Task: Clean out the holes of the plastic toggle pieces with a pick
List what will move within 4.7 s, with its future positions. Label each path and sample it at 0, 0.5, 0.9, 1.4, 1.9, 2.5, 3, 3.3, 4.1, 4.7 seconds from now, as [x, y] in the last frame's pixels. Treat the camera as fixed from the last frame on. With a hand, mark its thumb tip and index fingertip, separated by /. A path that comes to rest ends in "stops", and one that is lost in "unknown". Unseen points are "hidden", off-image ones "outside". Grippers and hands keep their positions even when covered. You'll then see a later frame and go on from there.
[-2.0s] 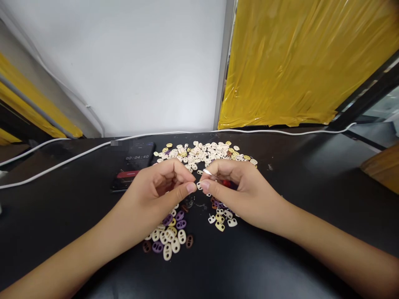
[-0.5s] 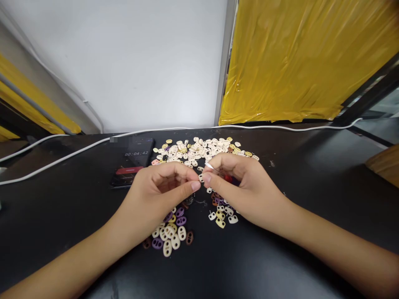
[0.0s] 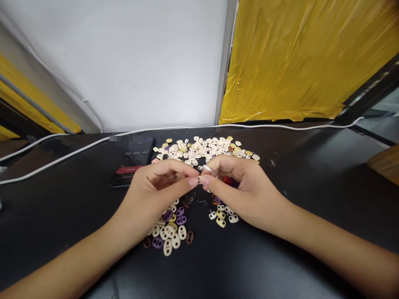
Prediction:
left hand: [199, 178]/[198, 177] [198, 178]/[196, 174] [200, 182]/[195, 170] [196, 183]/[195, 174] [202, 189]/[202, 175] [205, 187]/[201, 179] [204, 181]/[199, 179] [206, 181]/[200, 178] [205, 185]/[197, 172] [201, 187]/[181, 172]
right hand: [202, 178]/[209, 188] [202, 181]/[207, 187] [203, 182]/[206, 188] [207, 186]/[211, 189] [206, 180]/[209, 195] [209, 185]/[206, 193] [204, 183]/[208, 186] stops

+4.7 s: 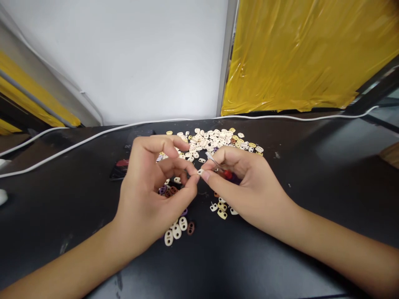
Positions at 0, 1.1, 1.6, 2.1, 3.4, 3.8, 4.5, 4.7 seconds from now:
red-handled metal pick: [223, 170] [239, 158] [265, 149] [254, 149] [229, 147] [234, 147] [237, 151] [235, 158]
small cream toggle insert: [201, 172] [213, 156] [246, 167] [242, 170] [241, 171] [241, 171] [241, 171] hidden
purple toggle piece: hidden hidden [218, 160] [218, 160] [218, 160] [220, 162] [225, 166] [226, 168]
left hand: [202, 179]/[179, 163] [193, 163]/[194, 159] [194, 178]/[202, 177] [197, 182]/[206, 186] [195, 176]/[218, 164] [218, 165]/[218, 172] [169, 183]/[167, 195] [169, 175]/[173, 188]
right hand: [205, 173]/[210, 178] [213, 160]/[214, 154] [249, 169]/[247, 167] [240, 166]/[238, 164] [225, 149]/[216, 152] [230, 151]/[224, 154] [231, 158]/[231, 159] [234, 166]/[230, 173]

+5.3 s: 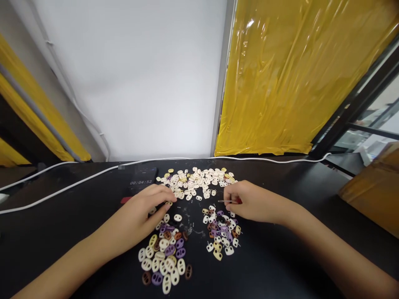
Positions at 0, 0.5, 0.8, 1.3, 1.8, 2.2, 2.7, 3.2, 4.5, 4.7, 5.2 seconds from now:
red-handled metal pick: [233, 201] [214, 186] [199, 181] [214, 188] [208, 225] [206, 220] [208, 221] [210, 224] [213, 213] stops
cream oval toggle shell: hidden [150, 205] [151, 205] [166, 205] [193, 227] [185, 214] [188, 214] [192, 219] [187, 216] stops
left hand: [171, 204]/[180, 203] [145, 207]/[155, 203] [145, 208]/[156, 205] [168, 206]/[180, 200] [195, 224]/[185, 226] [188, 212]/[191, 211] [190, 218]/[190, 213] [194, 219]/[193, 219] [190, 215]/[194, 211] [192, 217]/[195, 214] [192, 218]/[196, 215]
right hand: [231, 207]/[232, 210] [205, 188]/[203, 192] [195, 187]/[196, 189] [200, 189]/[205, 192] [190, 228]/[186, 231] [201, 218]/[201, 226] [203, 226]/[206, 231] [205, 227]/[204, 231] [195, 220]/[202, 225] [193, 222]/[199, 230] [195, 220]/[200, 228]

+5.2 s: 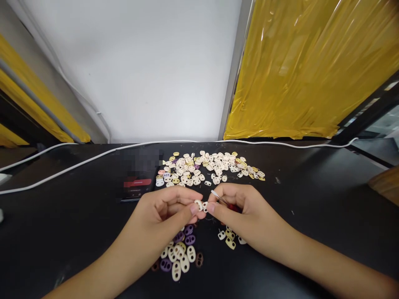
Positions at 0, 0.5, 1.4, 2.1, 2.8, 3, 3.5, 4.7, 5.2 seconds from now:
red-handled metal pick: [226, 203] [224, 208] [228, 209] [228, 207] [241, 181] [242, 179] [251, 189] [246, 175] [249, 174]
cream oval toggle shell: [198, 205] [198, 204] [193, 197] hidden hidden hidden hidden hidden hidden
small cream toggle insert: [206, 207] [203, 207] [202, 210] [204, 209] [221, 186] [224, 184] [241, 207] hidden hidden
left hand: [202, 207]/[207, 203] [203, 206]/[207, 200] [189, 201]/[197, 190] [195, 208]/[205, 212] [187, 194]/[189, 194] [185, 199]/[186, 204] [183, 208]/[185, 217] [202, 185]/[197, 188] [200, 180]/[199, 187]
right hand: [205, 208]/[211, 217] [204, 209]/[208, 218] [206, 213]/[206, 223] [206, 213]/[211, 223] [221, 188]/[225, 196] [227, 187]/[232, 194] [243, 208]/[247, 214] [240, 178]/[254, 185] [240, 176]/[253, 184]

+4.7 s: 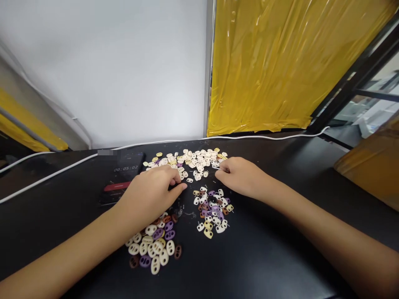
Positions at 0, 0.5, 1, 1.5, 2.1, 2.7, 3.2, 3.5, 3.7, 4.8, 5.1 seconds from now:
red-handled metal pick: [224, 169] [224, 168] [217, 176] [213, 184] [216, 179] [213, 179] [215, 179] [215, 179] [215, 179] [218, 176] [236, 179]
small cream toggle insert: hidden hidden [205, 182] [196, 190] [197, 182] [195, 184] [194, 182] [194, 182] [194, 182] [206, 185] [230, 192]
left hand: [183, 183]/[179, 187] [180, 179]/[180, 186] [178, 182]/[178, 188] [193, 181]/[188, 192] [201, 179]/[199, 195] [193, 183]/[192, 194] [193, 175]/[188, 185] [194, 175]/[190, 187] [191, 174]/[188, 185] [182, 174]/[189, 178] [168, 197]/[176, 197]
right hand: [220, 173]/[231, 179] [217, 171]/[228, 177] [211, 184]/[219, 188] [202, 190]/[210, 200] [202, 183]/[210, 193] [199, 184]/[205, 194] [200, 184]/[206, 194] [200, 184]/[205, 194] [200, 185]/[204, 194] [209, 185]/[221, 192] [233, 193]/[239, 196]

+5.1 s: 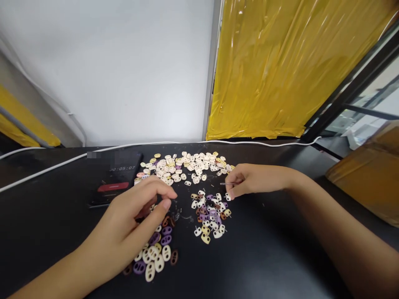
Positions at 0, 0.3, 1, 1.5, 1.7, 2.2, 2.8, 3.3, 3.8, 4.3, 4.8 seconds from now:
red-handled metal pick: [234, 184] [236, 173] [232, 163] [222, 166] [223, 164] [218, 161] [219, 160] [221, 156] [211, 191] [211, 180] [202, 192]
cream oval toggle piece: hidden hidden hidden hidden hidden hidden hidden [213, 158] [189, 184] [192, 181] [182, 199]
left hand: [167, 199]/[175, 200] [164, 206]/[173, 208] [167, 212]/[176, 221] [162, 201]/[169, 200] [147, 193]/[161, 197] [148, 191]/[156, 196] [160, 186]/[170, 190] [165, 192]/[174, 199] [184, 194]/[192, 182] [181, 193]/[185, 189] [179, 205]/[182, 201]
right hand: [231, 198]/[237, 201] [230, 182]/[235, 187] [226, 170]/[223, 170] [215, 169]/[209, 163] [219, 167]/[214, 166] [211, 162]/[211, 167] [214, 163]/[212, 165] [213, 157]/[217, 163] [187, 181]/[193, 188] [195, 177]/[198, 186] [177, 202]/[183, 196]

